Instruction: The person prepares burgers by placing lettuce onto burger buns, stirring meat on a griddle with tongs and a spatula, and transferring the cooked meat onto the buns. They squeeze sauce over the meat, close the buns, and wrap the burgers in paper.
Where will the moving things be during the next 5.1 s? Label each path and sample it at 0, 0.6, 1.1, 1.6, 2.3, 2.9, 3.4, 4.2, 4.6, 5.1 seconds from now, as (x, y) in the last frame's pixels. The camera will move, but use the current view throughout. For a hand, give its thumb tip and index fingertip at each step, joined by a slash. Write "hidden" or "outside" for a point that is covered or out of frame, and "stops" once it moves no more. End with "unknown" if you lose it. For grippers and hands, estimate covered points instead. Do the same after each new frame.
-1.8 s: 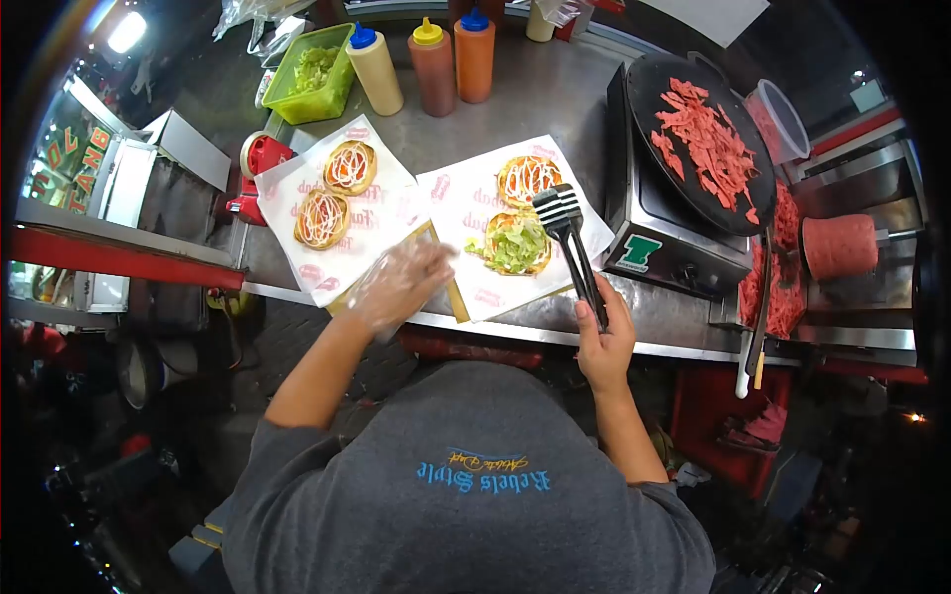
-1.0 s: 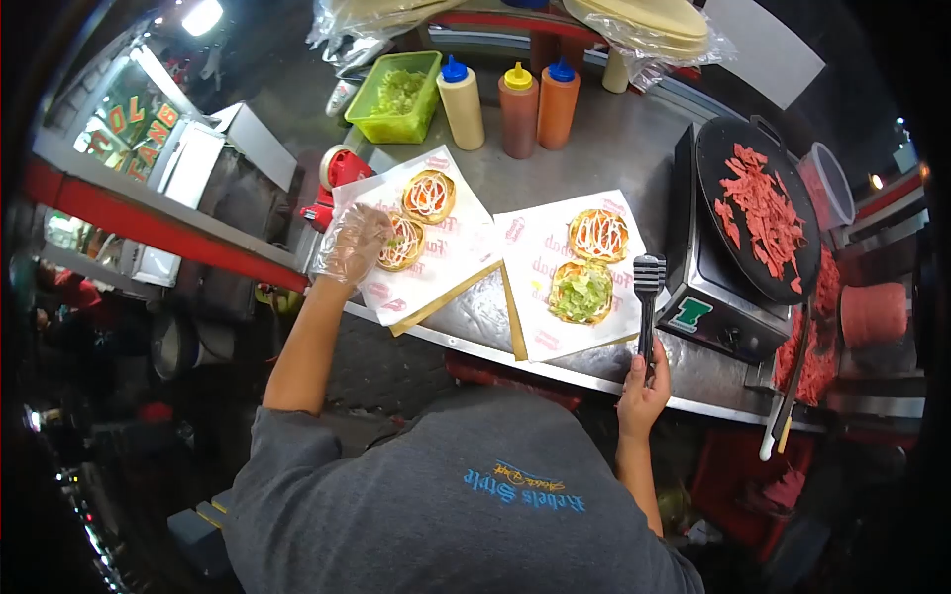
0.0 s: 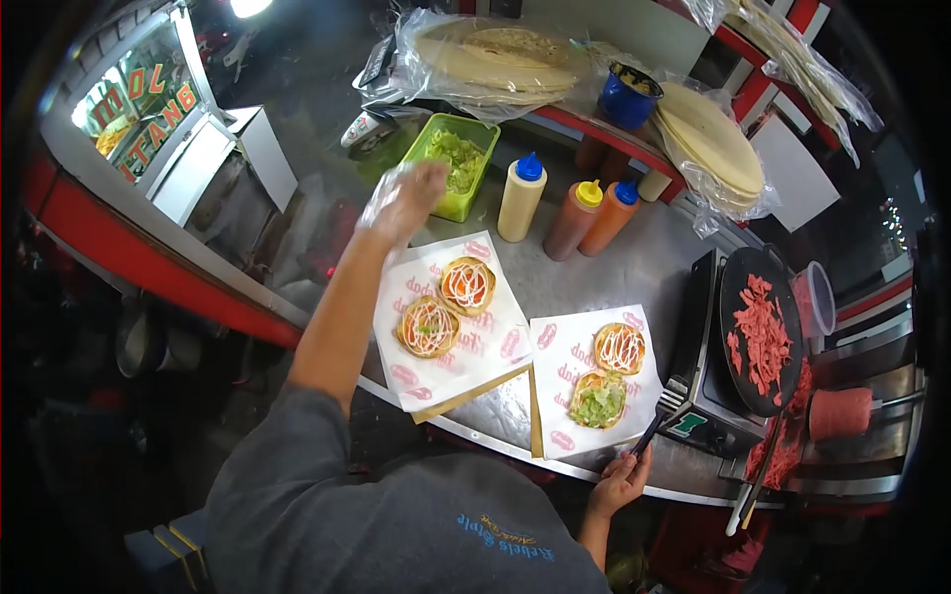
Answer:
metal tongs: (657, 422) (660, 424) (657, 422) (651, 409) (476, 349) (558, 368) (799, 375) (808, 379) (792, 337) (792, 396)
handful of shredded lettuce: hidden hidden (444, 148) (439, 310) (428, 322) stops
left hand: (443, 186)/(438, 173) (452, 177)/(448, 160) (451, 145)/(450, 138) (449, 328)/(447, 298) (410, 245)/(419, 250) (440, 142)/(446, 139) (468, 248)/(476, 217) (536, 482)/(550, 464) (547, 485)/(564, 472) (517, 491)/(522, 476)
right hand: (631, 457)/(646, 442) (631, 457)/(648, 444) (630, 458)/(646, 443) (632, 454)/(640, 430) (488, 390)/(504, 364) (559, 411)/(550, 391) (795, 420)/(780, 410) (806, 405)/(819, 401) (796, 351)/(787, 365) (806, 403)/(796, 413)

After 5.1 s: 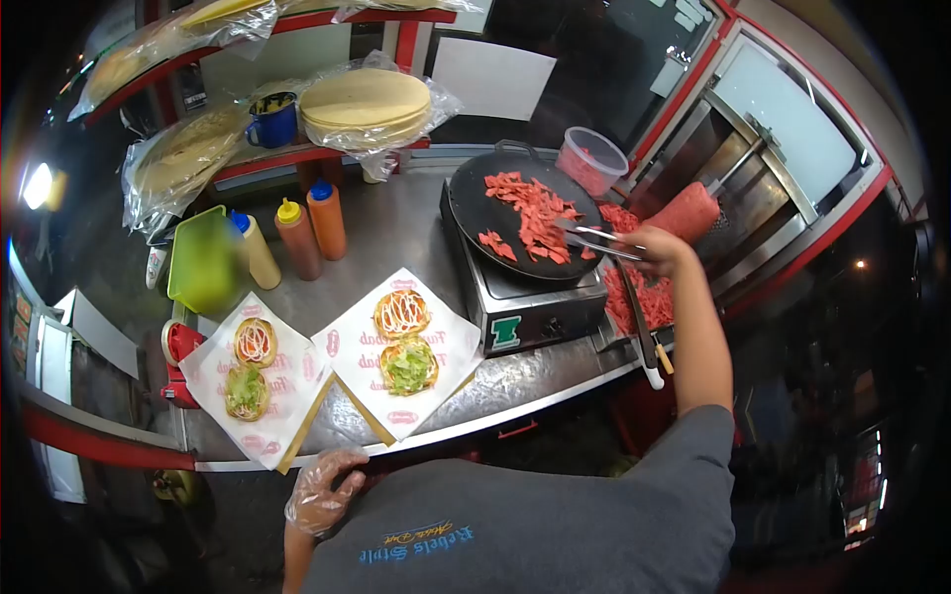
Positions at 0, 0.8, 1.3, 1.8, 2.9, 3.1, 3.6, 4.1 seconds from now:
metal tongs: (597, 241) (572, 219) (533, 202) (560, 200) (595, 218) (577, 192) (597, 221) (365, 245)
left hand: (365, 478)/(361, 463) (386, 478)/(390, 461) (408, 484)/(412, 466) (405, 476)/(408, 459) (390, 480)/(390, 466) (394, 477)/(394, 459) (362, 477)/(366, 460) (338, 501)/(341, 484)
right hand: (617, 236)/(615, 251) (581, 230)/(589, 238) (545, 201)/(551, 220) (581, 204)/(590, 216) (609, 214)/(610, 228) (592, 204)/(602, 205) (590, 235)/(609, 225) (368, 256)/(381, 251)

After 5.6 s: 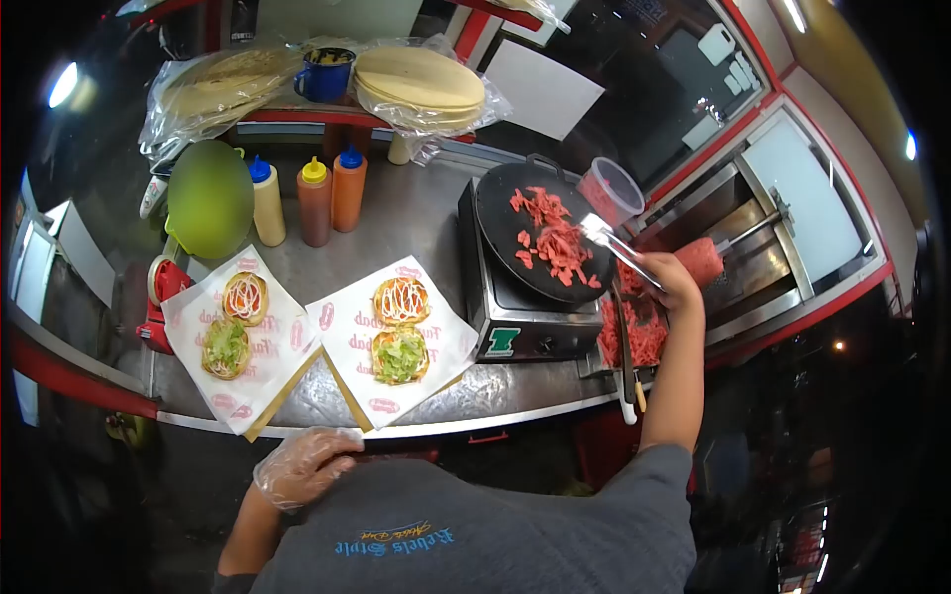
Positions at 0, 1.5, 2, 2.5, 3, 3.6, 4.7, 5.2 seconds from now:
metal tongs: (618, 249) (587, 246) (628, 268) (610, 314) (618, 335) stops
left hand: (352, 466)/(357, 449) (382, 466)/(387, 449) (400, 471)/(407, 454) (499, 471)/(500, 455) (481, 521)/(487, 509) (457, 545)/(460, 536) stops
right hand: (636, 258)/(634, 273) (596, 254)/(603, 250) (633, 284)/(639, 283) (612, 327)/(614, 326) (555, 358)/(566, 353) (546, 352)/(557, 354) stops

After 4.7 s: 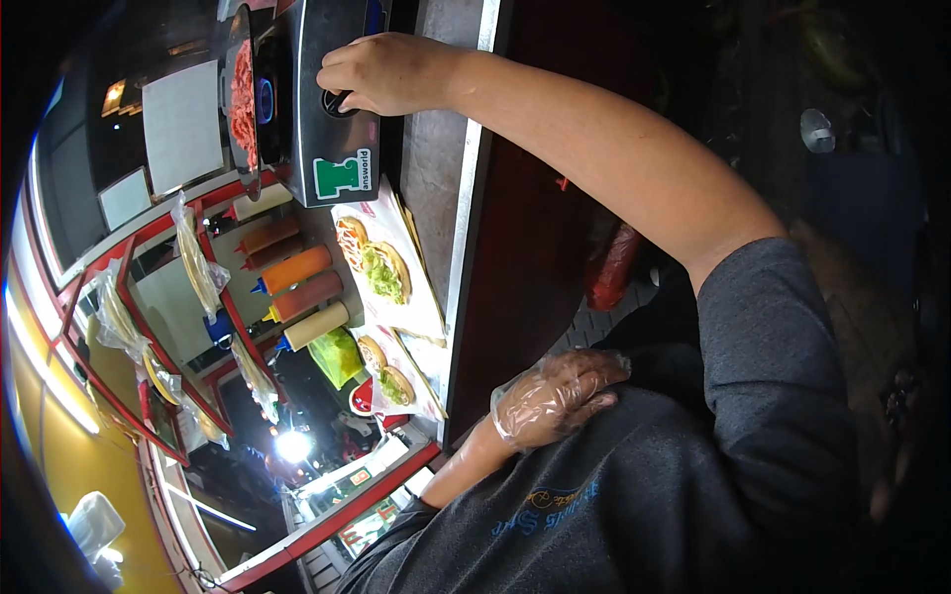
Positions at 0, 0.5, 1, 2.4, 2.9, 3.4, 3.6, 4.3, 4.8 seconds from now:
wooden cash drawer with red handle: (560, 183) (560, 183) (560, 183) (560, 183) (560, 183) (560, 183) (560, 183) (538, 168) hidden
pale blue banknote: hidden hidden hidden hidden hidden (395, 282) (420, 332) (428, 322) (452, 467)
left hand: (613, 403)/(621, 376) (614, 402)/(622, 375) (530, 434)/(532, 402) (516, 407)/(502, 377) (516, 407)/(506, 375) (520, 406)/(517, 376) (526, 392)/(522, 358) (521, 312)/(507, 274) (485, 486)/(484, 446)
right hand: (345, 107)/(345, 89) (344, 110)/(342, 89) (495, 98)/(508, 99) (590, 93)/(595, 91) (554, 106)/(540, 109) (554, 119)/(540, 112) (573, 202)/(557, 180) (557, 181)/(542, 187) (492, 363)/(484, 359)

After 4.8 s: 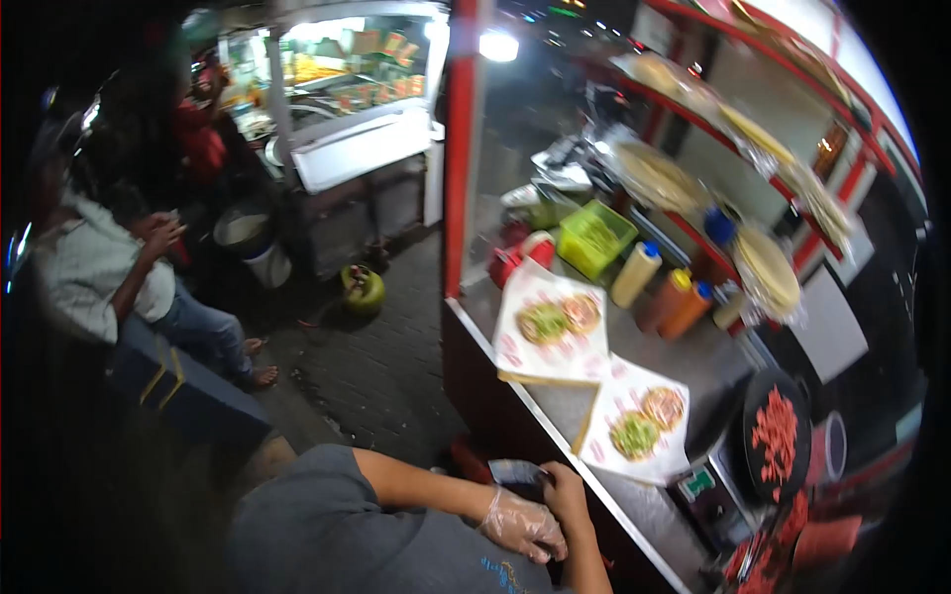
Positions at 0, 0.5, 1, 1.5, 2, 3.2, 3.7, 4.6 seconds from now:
metal tongs: hidden hidden hidden hidden hidden (766, 544) (821, 510) (801, 459)
pale blue banknote: (516, 472) (289, 351) (263, 343) (248, 332) (168, 226) hidden hidden hidden
left hand: (541, 563)/(558, 558) (435, 482)/(451, 479) (431, 469)/(447, 463) (414, 465)/(433, 450) (399, 460)/(405, 460) (546, 529)/(550, 529) (615, 556)/(617, 551) (617, 516)/(618, 518)
right hand: (540, 476)/(543, 468) (310, 357)/(317, 342) (270, 350)/(283, 339) (255, 338)/(266, 328) (385, 439)/(384, 433) (767, 551)/(771, 551) (822, 518)/(808, 528) (794, 471)/(790, 481)

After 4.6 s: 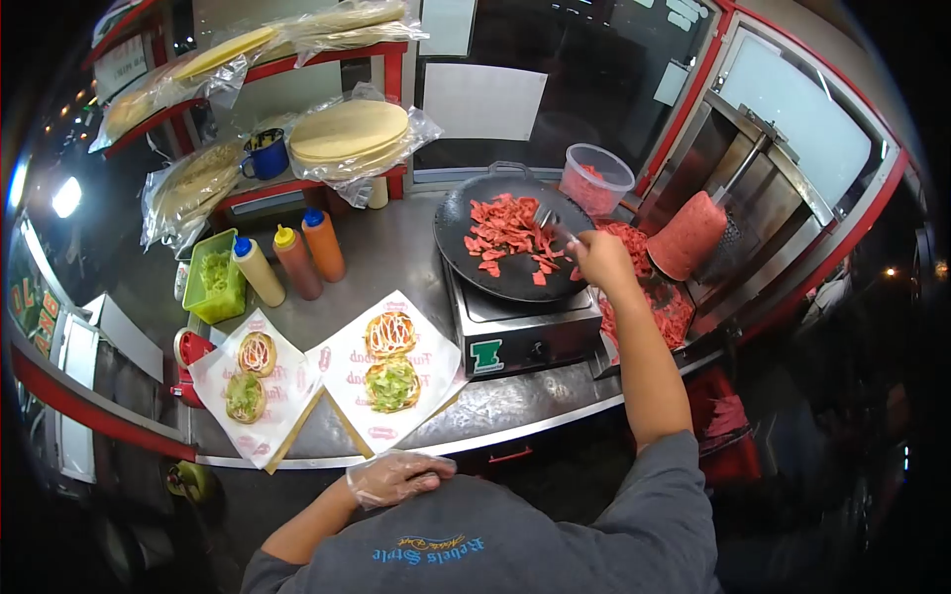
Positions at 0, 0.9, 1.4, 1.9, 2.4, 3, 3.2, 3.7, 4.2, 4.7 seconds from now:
metal tongs: (562, 233) (549, 220) (561, 222) (572, 200) (533, 210) (579, 216) (628, 228) (501, 207) (550, 236) (546, 257)
left hand: (440, 483)/(450, 471) (454, 501)/(474, 488) (450, 490)/(461, 471) (438, 485)/(448, 469) (438, 493)/(450, 477) (448, 490)/(456, 475) (446, 489)/(451, 475) (501, 495)/(504, 478) (443, 504)/(447, 487) (413, 501)/(421, 485)
right hand: (568, 248)/(576, 254) (548, 202)/(554, 223) (575, 219)/(593, 236) (587, 219)/(596, 204) (540, 223)/(551, 213) (589, 235)/(593, 224) (633, 240)/(636, 233) (520, 211)/(528, 228) (568, 236)/(578, 252) (561, 270)/(575, 259)

